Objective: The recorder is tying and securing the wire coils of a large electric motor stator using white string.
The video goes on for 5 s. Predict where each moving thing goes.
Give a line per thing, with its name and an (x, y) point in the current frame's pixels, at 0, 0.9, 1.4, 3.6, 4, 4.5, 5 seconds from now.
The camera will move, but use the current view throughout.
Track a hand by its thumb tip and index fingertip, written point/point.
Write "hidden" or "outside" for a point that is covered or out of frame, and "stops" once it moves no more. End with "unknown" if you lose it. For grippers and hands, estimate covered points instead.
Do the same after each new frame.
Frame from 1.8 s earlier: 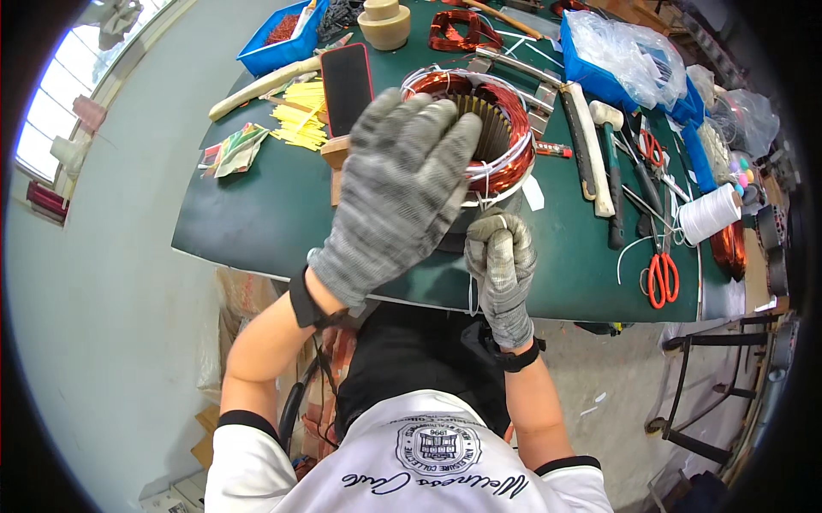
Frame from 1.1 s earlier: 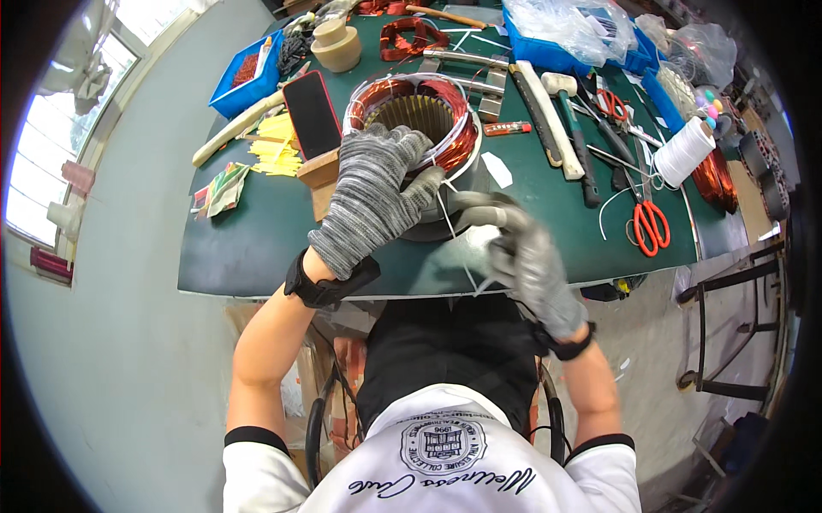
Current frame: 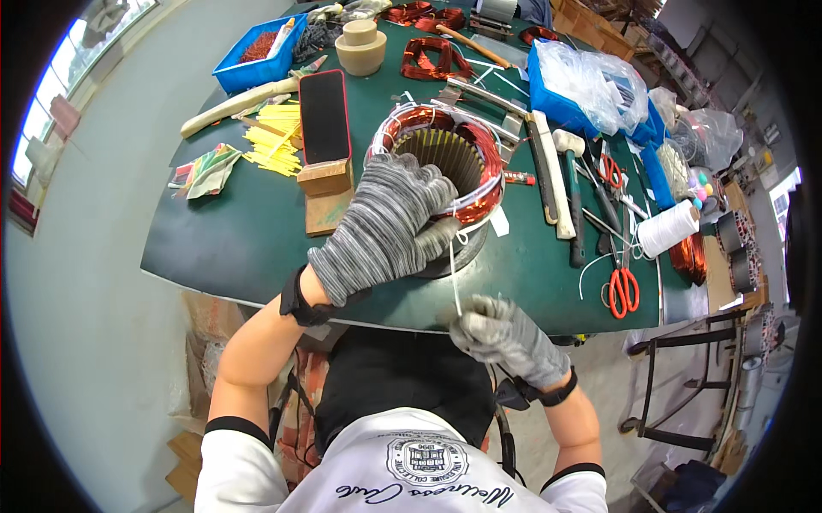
white lacing string: (455, 282) (520, 324) (453, 317) (468, 289) (563, 248) (475, 310) (475, 320)
thin copper wire needle: hidden hidden hidden hidden hidden (385, 185) (379, 214)
left hand: (449, 227)/(446, 198) (459, 225)/(458, 196) (465, 223)/(462, 192) (449, 219)/(452, 177) (444, 213)/(445, 181) (447, 218)/(454, 187) (441, 229)/(451, 191)
right hand: (469, 322)/(451, 311) (587, 192)/(576, 183) (555, 127)/(530, 172) (535, 230)/(530, 200) (655, 328)/(656, 305) (598, 435)/(617, 425) (471, 233)/(485, 230)

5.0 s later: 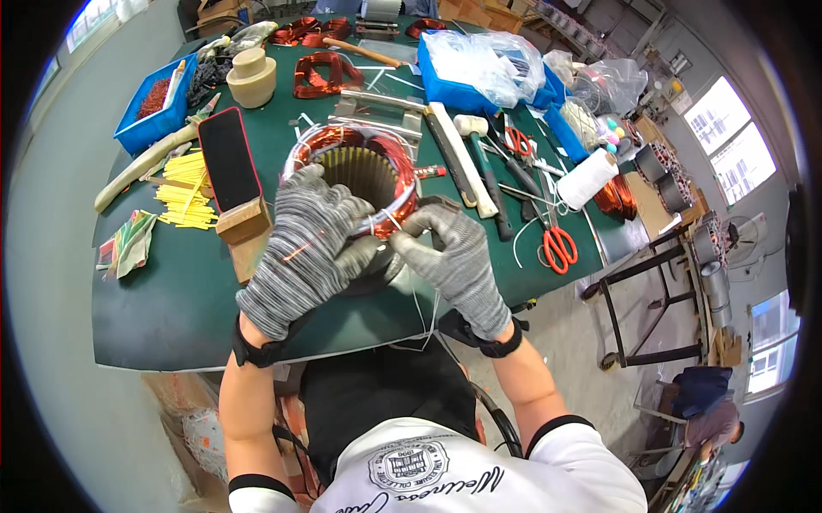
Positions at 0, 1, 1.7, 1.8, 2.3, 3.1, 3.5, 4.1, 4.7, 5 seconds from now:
white lacing string: (426, 321) (400, 241) (409, 255) (412, 255) (394, 301) (409, 274) (381, 293) (381, 293) (357, 306) (362, 317)
thin copper wire needle: (303, 248) hidden hidden hidden (328, 204) (393, 303) hidden hidden hidden hidden
left hand: (367, 245)/(366, 206) (376, 275)/(352, 252) (363, 232)/(353, 197) (363, 231)/(351, 204) (376, 255)/(377, 215) (368, 332)/(343, 335) (229, 263)/(222, 255) (334, 237)/(354, 198) (374, 238)/(365, 206) (374, 243)/(371, 207)
right hand: (397, 241)/(409, 233) (418, 274)/(392, 285) (417, 280)/(399, 273) (411, 265)/(395, 248) (416, 263)/(393, 275) (481, 205)/(467, 214) (430, 268)/(414, 264) (426, 232)/(414, 236) (393, 278)/(376, 290) (449, 271)/(412, 283)

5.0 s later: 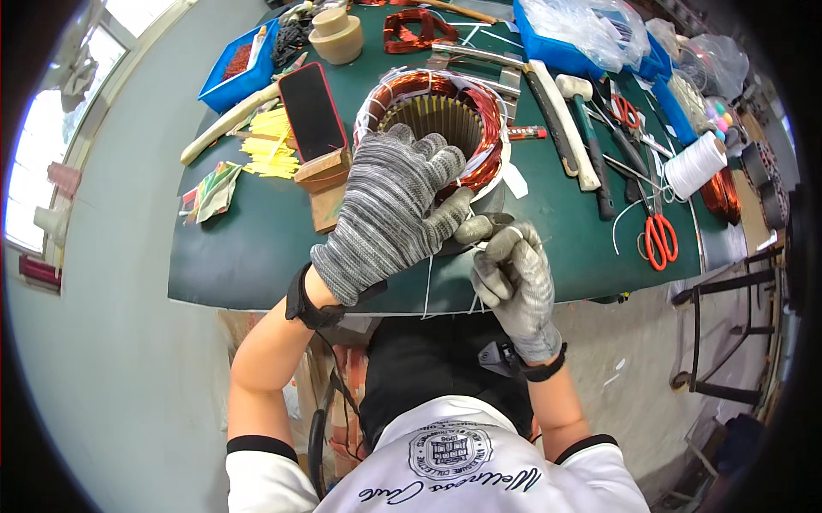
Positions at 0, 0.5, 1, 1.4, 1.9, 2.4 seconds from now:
white lacing string: (430, 282) (426, 267) (529, 284) (479, 305) (438, 283) (442, 267)
left hand: (455, 203)/(454, 163) (457, 195)/(455, 157) (463, 200)/(456, 173) (469, 203)/(462, 170) (450, 209)/(448, 176) (443, 204)/(443, 177)
right hand: (533, 245)/(492, 253) (446, 278)/(420, 293) (592, 360)/(582, 368) (578, 288)/(584, 263) (476, 197)/(467, 157) (474, 192)/(465, 151)

